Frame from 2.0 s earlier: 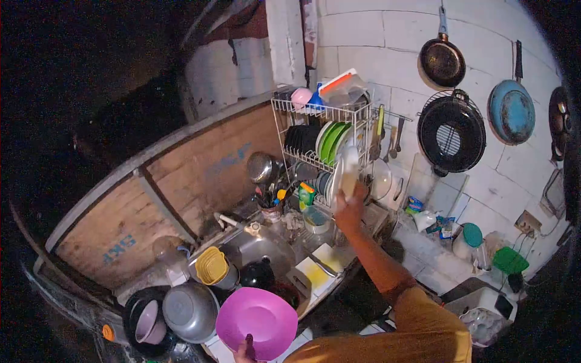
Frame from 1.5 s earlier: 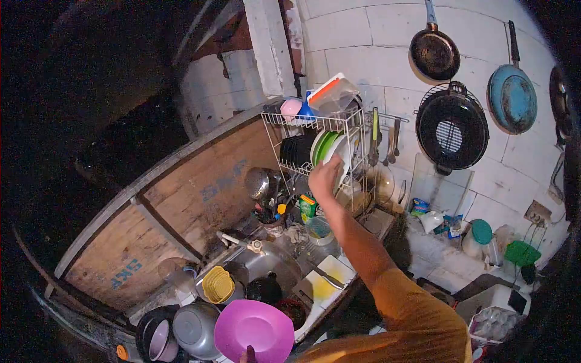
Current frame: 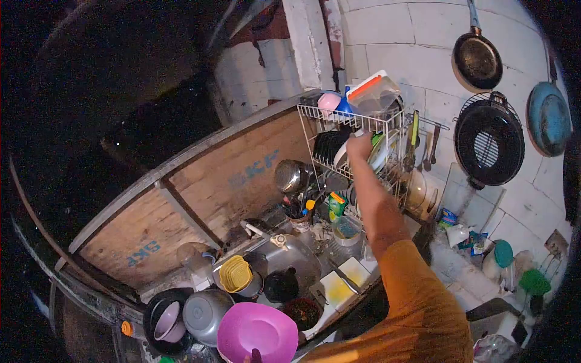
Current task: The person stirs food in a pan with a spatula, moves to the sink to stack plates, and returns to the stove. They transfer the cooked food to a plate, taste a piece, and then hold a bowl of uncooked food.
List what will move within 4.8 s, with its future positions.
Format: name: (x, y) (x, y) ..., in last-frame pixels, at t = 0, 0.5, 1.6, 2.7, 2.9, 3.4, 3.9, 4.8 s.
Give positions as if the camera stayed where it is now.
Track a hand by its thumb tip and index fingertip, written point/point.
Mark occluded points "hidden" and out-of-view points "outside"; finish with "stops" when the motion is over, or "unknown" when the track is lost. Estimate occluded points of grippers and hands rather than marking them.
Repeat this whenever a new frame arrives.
pink plastic plate: (258, 334) (256, 351) outside stops
left hand: (253, 362)/(245, 354) outside outside outside outside outside outside outside
right hand: (353, 137)/(362, 133) (330, 148)/(329, 147) outside outside outside outside outside outside

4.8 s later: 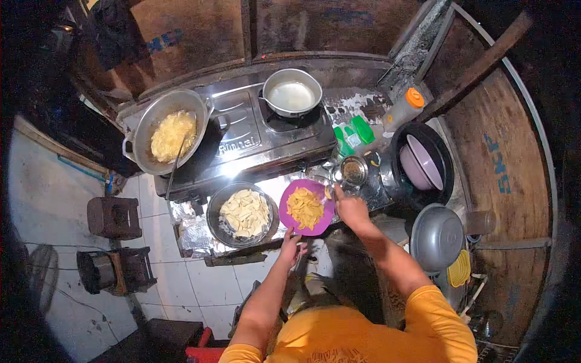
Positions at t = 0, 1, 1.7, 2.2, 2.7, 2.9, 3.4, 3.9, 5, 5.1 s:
wire mesh strainer: (315, 201) (312, 203) (315, 199) (353, 175) stops
left hand: (300, 237)/(293, 228) (307, 224)/(306, 221) (315, 202)/(309, 201) (299, 218)/(295, 217) (304, 224)/(301, 220) (305, 229)/(304, 226) (302, 206)/(302, 204) (310, 204)/(308, 201) unknown
right hand: (341, 204)/(339, 185) (340, 214)/(331, 200) (340, 214)/(338, 195) (367, 191)/(372, 181) (362, 192)/(364, 191) (361, 203)/(364, 199) (342, 251)/(337, 244) (357, 269)/(352, 263) (309, 290)/(303, 284) (296, 289)/(290, 282)

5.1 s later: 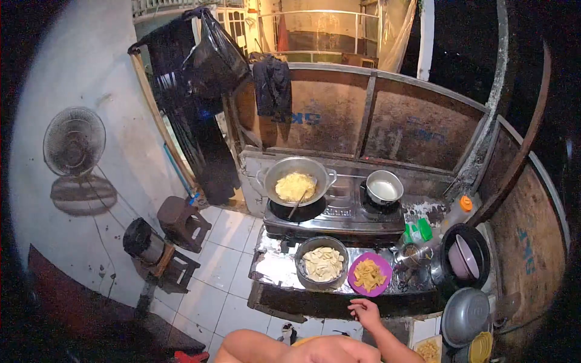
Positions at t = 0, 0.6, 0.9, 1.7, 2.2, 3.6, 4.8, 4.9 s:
long metal spatula: (298, 202) (298, 202) (298, 202) (307, 192) (310, 178) stops
left hand: outside (248, 285)/(254, 282) (228, 265)/(232, 262) (194, 237)/(198, 235) (177, 236)/(181, 232) (180, 237)/(184, 234) stops
right hand: (356, 307)/(352, 302) (318, 285)/(318, 282) (295, 219)/(292, 223) (310, 207)/(314, 207) (315, 191)/(319, 191) (320, 190)/(324, 190) (315, 185)/(319, 187) (313, 177)/(316, 178)

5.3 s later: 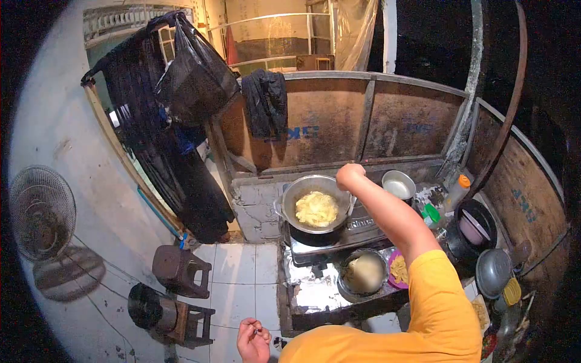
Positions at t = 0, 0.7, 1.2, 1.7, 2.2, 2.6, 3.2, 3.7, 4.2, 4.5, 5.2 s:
long metal spatula: (340, 189) (338, 205) (333, 194) (337, 208) (325, 209) (344, 210) (334, 211) (334, 203) (344, 191) (338, 203) (341, 208)
right hand: (347, 185)/(348, 183) (355, 209)/(358, 209) (360, 201)/(363, 199) (351, 212)/(354, 210) (352, 217)/(354, 215) (377, 220)/(378, 217) (355, 220)/(356, 219) (358, 215)/(359, 213) (361, 205)/(362, 204) (355, 211)/(355, 211) (367, 225)/(366, 222)

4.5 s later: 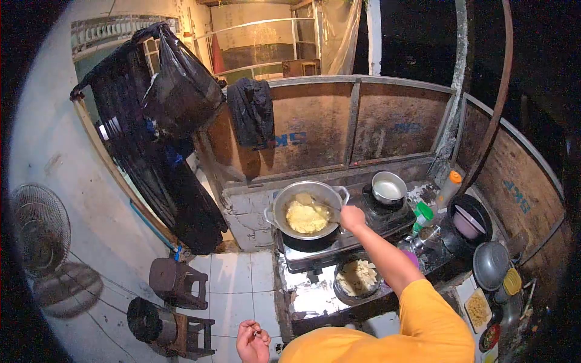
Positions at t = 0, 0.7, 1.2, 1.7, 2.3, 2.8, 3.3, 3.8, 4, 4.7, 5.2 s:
long metal spatula: (329, 208) (331, 213) (325, 213) (396, 209) (434, 238) (433, 247) stops
left hand: (249, 328)/(252, 321) (252, 328)/(255, 321) (269, 321)/(272, 315) (320, 290)/(322, 287) (364, 270)/(365, 269) (372, 265)/(371, 265) (363, 274)/(362, 274) (359, 277)/(360, 276) (361, 277)/(362, 276) (368, 275)/(369, 275) (358, 274)/(358, 274)
right hand: (345, 216)/(345, 215) (358, 229)/(356, 226) (347, 232)/(346, 226) (409, 241)/(407, 239) (437, 251)/(436, 251) (443, 251)/(445, 246) (403, 271)/(405, 273) (408, 269)/(407, 270) (423, 259)/(421, 259) (474, 242)/(467, 246) (402, 285)/(401, 284)

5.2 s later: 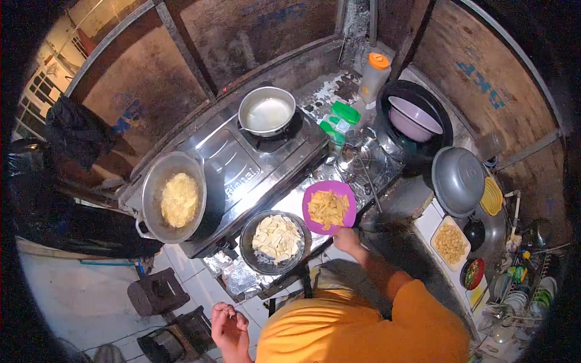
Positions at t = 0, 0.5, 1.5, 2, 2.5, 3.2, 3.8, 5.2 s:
left hand: (220, 313)/(224, 307) (220, 315)/(222, 309) (219, 330)/(220, 324) (219, 328)/(220, 321) (217, 327)/(218, 320) (214, 331)/(216, 323) (193, 353)/(195, 346) (209, 356)/(212, 354)
right hand: (334, 237)/(333, 235) (321, 220)/(321, 217) (313, 220)/(314, 220) (313, 221)/(317, 220) (312, 221)/(315, 219) (317, 233)/(317, 230) (289, 258)/(293, 246) outside

